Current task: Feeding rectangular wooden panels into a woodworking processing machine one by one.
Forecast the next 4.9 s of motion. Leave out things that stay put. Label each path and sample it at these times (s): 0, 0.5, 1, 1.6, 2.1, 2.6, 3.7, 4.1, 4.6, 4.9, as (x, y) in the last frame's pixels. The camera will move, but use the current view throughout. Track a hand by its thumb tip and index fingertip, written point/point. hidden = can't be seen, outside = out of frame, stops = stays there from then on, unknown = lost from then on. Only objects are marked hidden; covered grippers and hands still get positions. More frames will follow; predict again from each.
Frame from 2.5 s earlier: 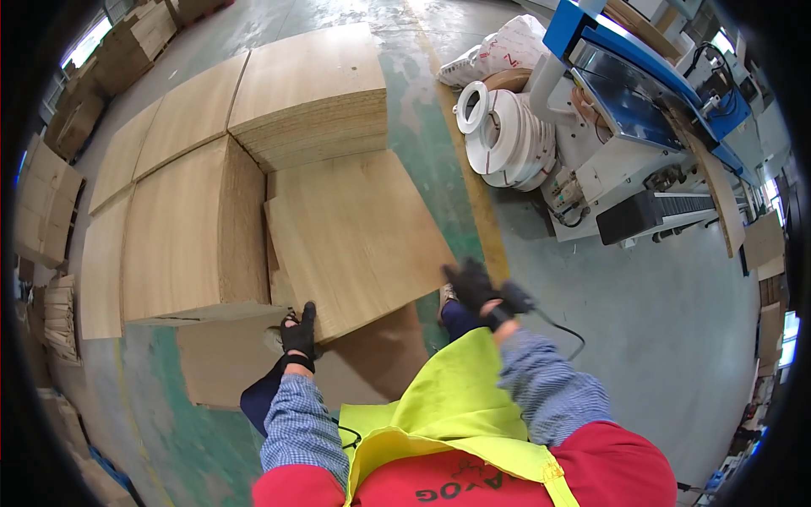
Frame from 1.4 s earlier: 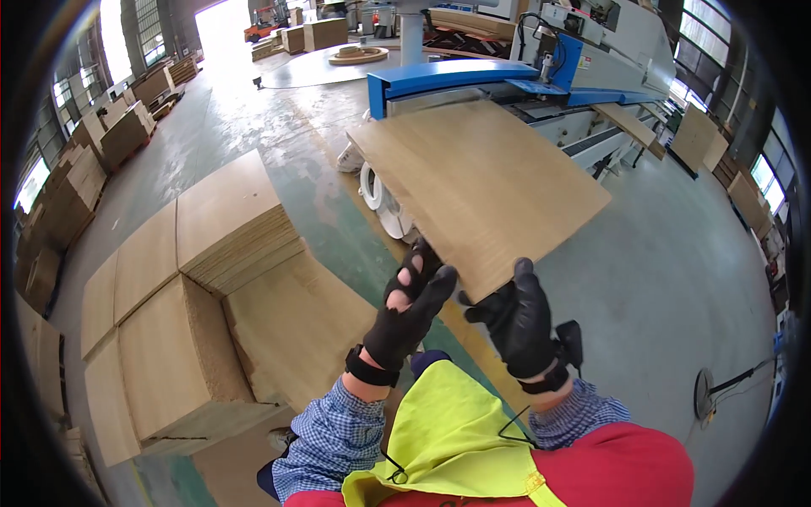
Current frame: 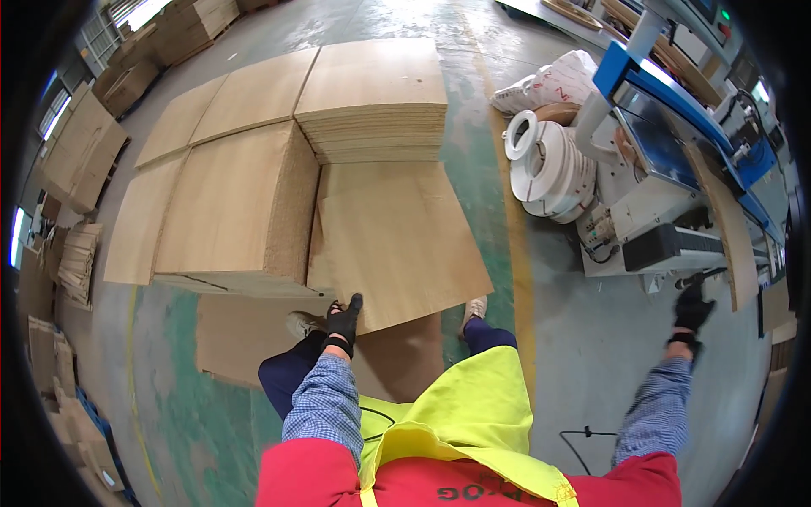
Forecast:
rectangular wooden panel: (722, 218) (770, 262) (770, 262) (770, 262) hidden hidden hidden hidden hidden hidden
rectangular wooden panel: (395, 243) (424, 250) (699, 273) (723, 226) (721, 216) (729, 224) hidden hidden hidden hidden
rectangular wooden panel: hidden hidden (431, 252) (401, 222) (401, 238) (401, 241) (606, 247) (666, 227) (708, 220) (710, 224)
rectangular wooden panel: hidden hidden hidden hidden hidden hidden (429, 246) (429, 246) (397, 225) (398, 231)
left hand: (359, 295)/(346, 300) (346, 319)/(348, 319) (524, 310)/(536, 271) (406, 304)/(389, 256) (390, 306)/(380, 283) (352, 289)/(327, 288) (449, 330)/(458, 303) (592, 306)/(606, 276) (392, 296)/(379, 253) (396, 297)/(384, 268)
right hand: (712, 295)/(698, 274) (514, 293)/(506, 293) (735, 376)/(729, 348) (729, 317)/(715, 301) (737, 312)/(721, 302) (727, 308)/(725, 299) (714, 362)/(687, 344) (679, 341)/(651, 307) (731, 320)/(710, 313) (734, 313)/(718, 307)

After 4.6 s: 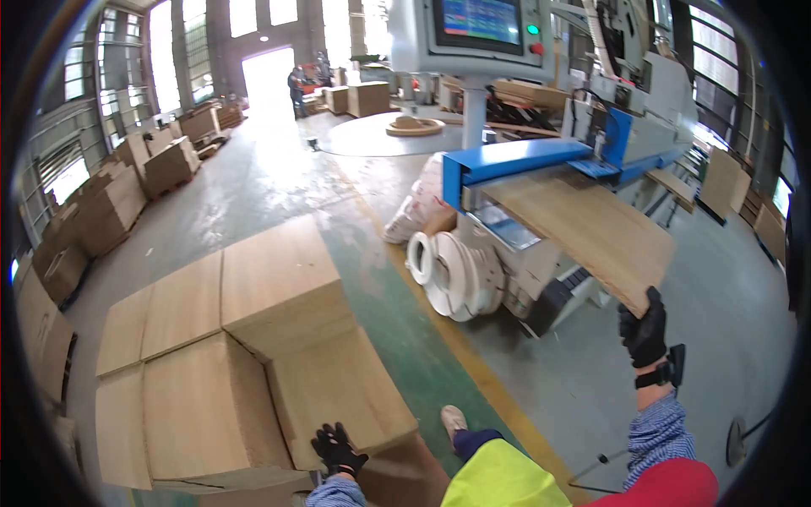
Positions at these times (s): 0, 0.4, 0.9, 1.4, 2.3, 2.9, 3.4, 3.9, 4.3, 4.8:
rectangular wooden panel: (589, 228) (596, 226) (608, 221) (656, 197) (656, 197) (656, 197) (656, 197) hidden hidden hidden
rectangular wooden panel: (340, 395) (342, 401) (344, 407) (351, 412) (557, 272) (592, 226) (588, 230) (643, 198) stops
rectangular wooden panel: hidden hidden hidden hidden (369, 414) (335, 398) (338, 403) (341, 406) (338, 410) (412, 386)
left hand: (366, 454)/(336, 425) (370, 454)/(347, 435) (327, 459)/(304, 465) (327, 470)/(313, 479) (509, 361)/(514, 336) (358, 454)/(329, 431) (348, 446)/(328, 443) (318, 453)/(291, 457) (314, 458)/(298, 463) (363, 489)/(342, 469)
right hand: (652, 284)/(630, 297) (653, 274)/(637, 284) (661, 260)/(645, 267) (421, 410)/(427, 421) (606, 360)/(570, 354) (655, 280)/(635, 282) (655, 274)/(632, 283) (548, 331)/(535, 338) (406, 411)/(415, 417) (512, 404)/(504, 394)

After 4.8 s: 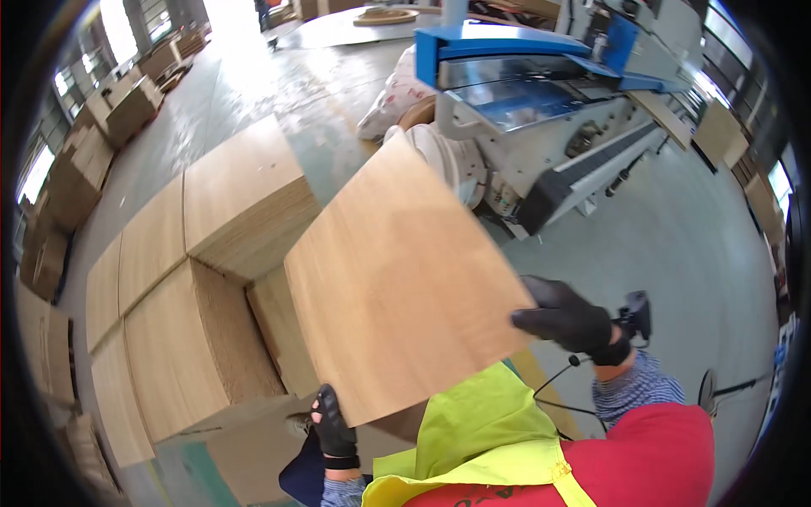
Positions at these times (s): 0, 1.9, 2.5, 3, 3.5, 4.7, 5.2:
rectangular wooden panel: (399, 285) (659, 117) (659, 117) (659, 117) hidden hidden hidden
rectangular wooden panel: (281, 332) (331, 310) (410, 287) (540, 169) (610, 112) (663, 120) (663, 120)
rectangular wooden panel: hidden hidden (295, 323) (295, 323) (322, 306) (340, 318) (365, 311)
left hand: (352, 407)/(329, 386) (327, 377)/(302, 382) (354, 390)/(348, 372) (530, 293)/(539, 267) (360, 360)/(323, 340) (328, 378)/(318, 384) (340, 389)/(345, 393)
right hand: (515, 312)/(504, 299) (478, 261)/(470, 267) (507, 313)/(500, 304) (639, 268)/(608, 249) (667, 198)/(644, 189) (498, 264)/(489, 264) (441, 331)/(441, 326)

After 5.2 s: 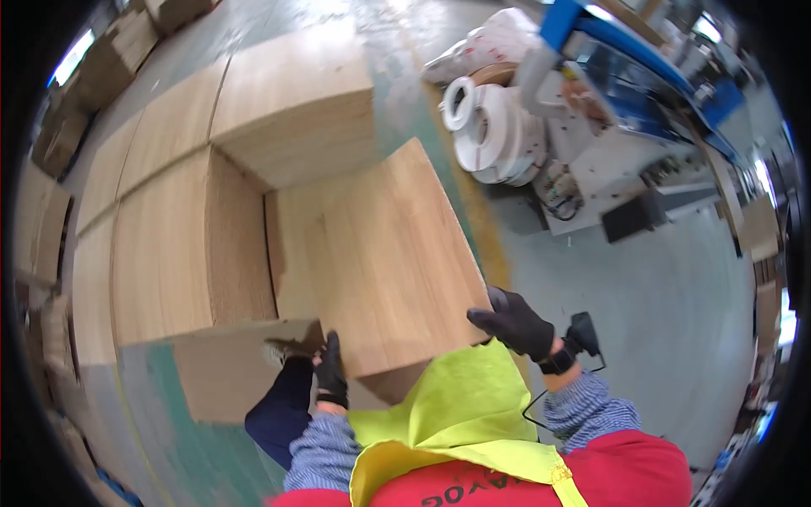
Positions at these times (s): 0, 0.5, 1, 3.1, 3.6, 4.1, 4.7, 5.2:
rectangular wooden panel: (395, 266) (726, 297) (695, 165) (786, 239) (786, 239) hidden hidden hidden
rectangular wooden panel: (299, 247) (299, 247) (344, 240) (575, 248) (671, 190) (687, 156) (701, 160) (743, 189)
rectangular wooden panel: hidden hidden hidden (334, 280) (334, 280) (343, 239) (350, 257) (369, 247)
left hand: (334, 336)/(337, 342) (496, 342)/(516, 319) (406, 292)/(376, 262) (392, 364)/(391, 335) (539, 270)/(546, 232) (351, 303)/(327, 283) (337, 314)/(303, 313) (341, 299)/(326, 306)
right hand: (473, 313)/(471, 306) (715, 326)/(700, 294) (718, 263)/(693, 245) (678, 344)/(682, 325) (692, 303)/(664, 269) (727, 265)/(707, 248) (731, 266)/(721, 246) (452, 264)/(449, 264)

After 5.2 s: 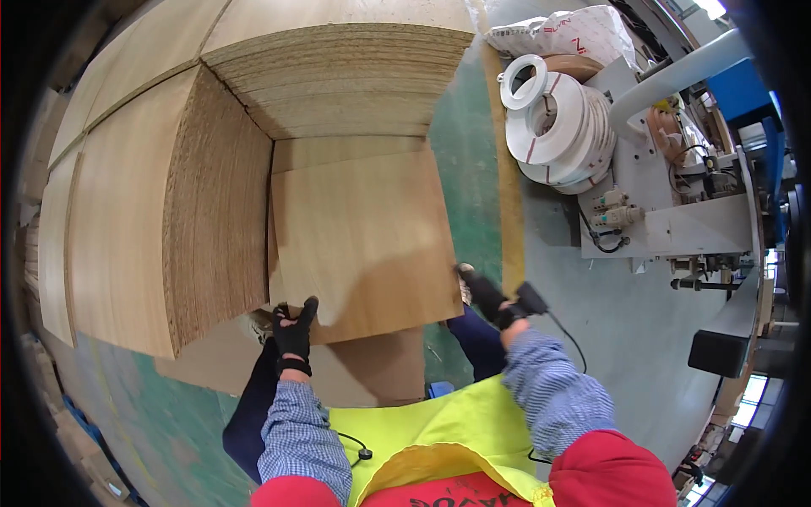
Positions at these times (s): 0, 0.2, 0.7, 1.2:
rectangular wooden panel: (365, 243) (357, 261) (702, 437) hidden
left hand: (320, 301)/(299, 304) (296, 323)/(282, 329) (442, 476)/(451, 444) (578, 353)/(600, 326)
right hand: (458, 278)/(452, 274) (437, 296)/(430, 297) (714, 421)/(714, 391) (719, 404)/(715, 377)

